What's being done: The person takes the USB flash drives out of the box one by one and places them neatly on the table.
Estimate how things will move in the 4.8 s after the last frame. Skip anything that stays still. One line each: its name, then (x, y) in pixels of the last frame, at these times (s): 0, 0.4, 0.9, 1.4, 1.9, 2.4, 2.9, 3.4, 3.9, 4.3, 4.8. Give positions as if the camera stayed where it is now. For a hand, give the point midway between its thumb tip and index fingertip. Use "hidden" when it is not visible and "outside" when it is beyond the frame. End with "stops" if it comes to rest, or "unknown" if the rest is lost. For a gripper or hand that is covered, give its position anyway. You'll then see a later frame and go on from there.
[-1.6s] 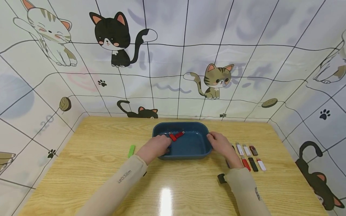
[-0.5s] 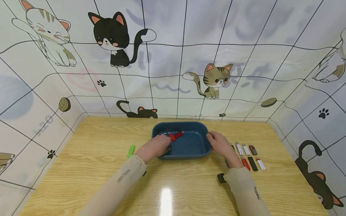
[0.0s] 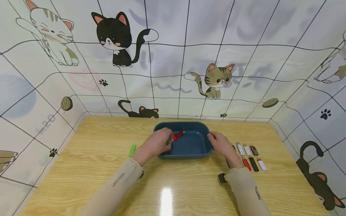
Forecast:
green USB drive with silver plug: (169, 142) (163, 137) (149, 133) (136, 136) (131, 140) (126, 145) (125, 149) (126, 148) (125, 150) stops
left hand: (172, 142) (168, 137) (154, 134) (140, 136) (134, 141) (129, 147) (125, 150) (127, 150) (135, 140) (162, 137) (173, 138)

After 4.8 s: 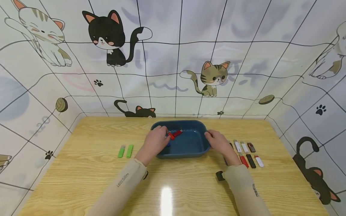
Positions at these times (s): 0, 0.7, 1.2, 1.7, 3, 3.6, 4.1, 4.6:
blue USB drive: hidden hidden hidden hidden (164, 135) (155, 135) (143, 136) (129, 137)
left hand: (170, 137) (172, 139) (171, 138) (169, 138) (168, 135) (160, 134) (147, 135) (132, 136)

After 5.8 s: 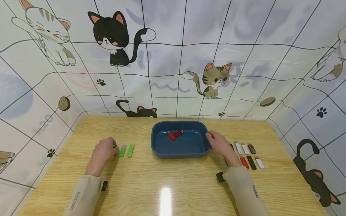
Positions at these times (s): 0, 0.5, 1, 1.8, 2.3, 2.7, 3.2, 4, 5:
left hand: (117, 148) (117, 148) (118, 143) (158, 130) (172, 133) (172, 134) (174, 136) (171, 135) (171, 136)

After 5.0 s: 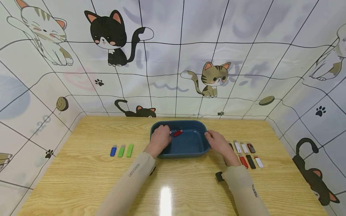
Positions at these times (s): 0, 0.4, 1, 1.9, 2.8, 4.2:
bright red USB drive: (170, 134) (168, 131) (155, 130) (124, 132) (104, 142) (105, 147)
left hand: (170, 136) (171, 133) (159, 131) (128, 133) (108, 144) (107, 149)

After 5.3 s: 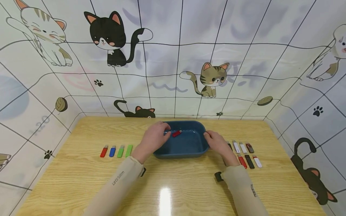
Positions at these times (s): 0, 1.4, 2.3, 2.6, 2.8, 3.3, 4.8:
dark red USB drive: (177, 133) hidden (176, 135) (171, 134) (168, 133) (163, 132) (128, 134)
left hand: (172, 132) (181, 138) (177, 136) (172, 136) (170, 135) (165, 134) (131, 135)

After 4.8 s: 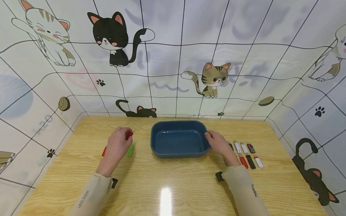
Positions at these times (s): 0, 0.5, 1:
dark red USB drive: (129, 134) (120, 136) hidden
left hand: (132, 134) (123, 137) unknown

